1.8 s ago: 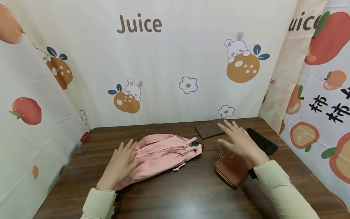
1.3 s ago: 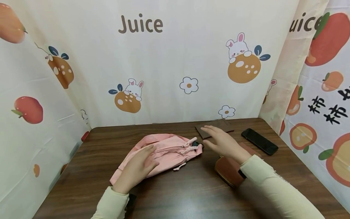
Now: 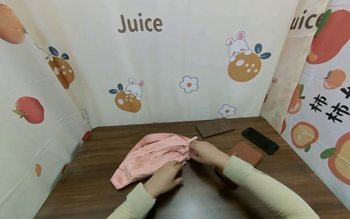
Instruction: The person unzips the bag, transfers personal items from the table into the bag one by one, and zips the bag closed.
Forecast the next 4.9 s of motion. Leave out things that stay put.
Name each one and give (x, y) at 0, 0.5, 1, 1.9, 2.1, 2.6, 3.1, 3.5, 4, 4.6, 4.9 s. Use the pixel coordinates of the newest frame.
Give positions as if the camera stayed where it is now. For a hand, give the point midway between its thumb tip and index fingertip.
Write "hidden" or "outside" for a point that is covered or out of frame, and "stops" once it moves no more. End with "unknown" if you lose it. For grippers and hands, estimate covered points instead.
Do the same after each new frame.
left hand: (183, 174) (183, 173) (183, 174) (183, 168) (181, 170) (177, 168) (173, 170) (170, 172) (164, 174) (158, 177) (153, 179)
right hand: (190, 154) (193, 157) (194, 155) (194, 156) (193, 156) (194, 155) (195, 155) (195, 154) stops

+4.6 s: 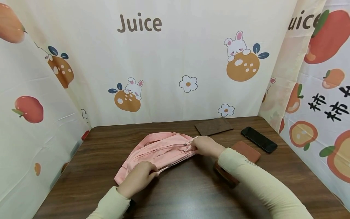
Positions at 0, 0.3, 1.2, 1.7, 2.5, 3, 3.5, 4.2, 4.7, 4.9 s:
left hand: (157, 176) (153, 178) (143, 181) (137, 183) (129, 187) (127, 188) (127, 189) (132, 186) (149, 166) (156, 161)

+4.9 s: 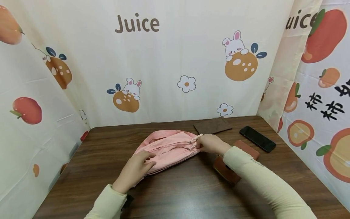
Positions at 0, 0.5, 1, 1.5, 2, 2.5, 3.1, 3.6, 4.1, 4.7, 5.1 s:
brown leather zip wallet: (244, 150) (244, 150) (244, 150) (244, 150) (244, 150) (244, 150) (244, 150) (244, 150) (234, 160) (232, 159) (232, 159)
left hand: (155, 161) (166, 167) (165, 170) (164, 168) stops
right hand: (200, 151) (199, 151) (200, 143) (217, 134) (239, 135) (253, 142) (261, 148) (257, 153) (254, 152) (250, 148) (251, 150)

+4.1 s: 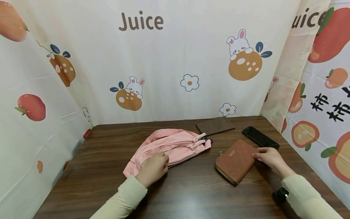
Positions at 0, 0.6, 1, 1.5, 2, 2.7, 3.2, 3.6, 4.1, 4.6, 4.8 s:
brown leather zip wallet: (237, 161) (235, 159) (234, 159) (234, 159) (234, 159) (234, 157) (231, 156) (229, 156) (229, 155) (228, 153) (225, 153)
left hand: (165, 167) (165, 167) (165, 166) (165, 166) (165, 165) (166, 164) (166, 164) (166, 163) (166, 162) stops
right hand: (257, 153) (253, 149) (254, 151) (252, 152) (251, 151) (250, 150) (248, 148) (245, 149) (241, 150) (239, 145) (237, 144)

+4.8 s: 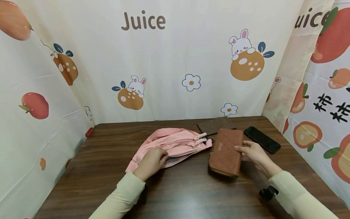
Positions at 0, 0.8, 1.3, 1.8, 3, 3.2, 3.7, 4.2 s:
brown leather zip wallet: (226, 152) (212, 161) (203, 172) (197, 179) (185, 181) (184, 180) (184, 175) (183, 171)
left hand: (167, 159) (169, 157) (169, 155) (170, 155) (171, 154) stops
right hand: (239, 144) (221, 151) (210, 160) (203, 167) (190, 169) (189, 169) (188, 166) (188, 161)

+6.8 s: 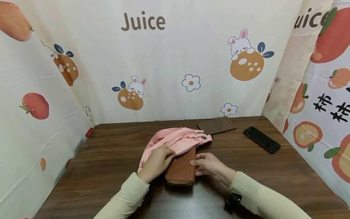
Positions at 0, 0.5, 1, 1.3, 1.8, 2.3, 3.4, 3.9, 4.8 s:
left hand: (175, 157) (177, 158) (173, 160) (167, 163) (162, 168) (160, 163) (163, 161) stops
right hand: (191, 162) (191, 157) (192, 157) (191, 157) (191, 156) (190, 157) (187, 153) stops

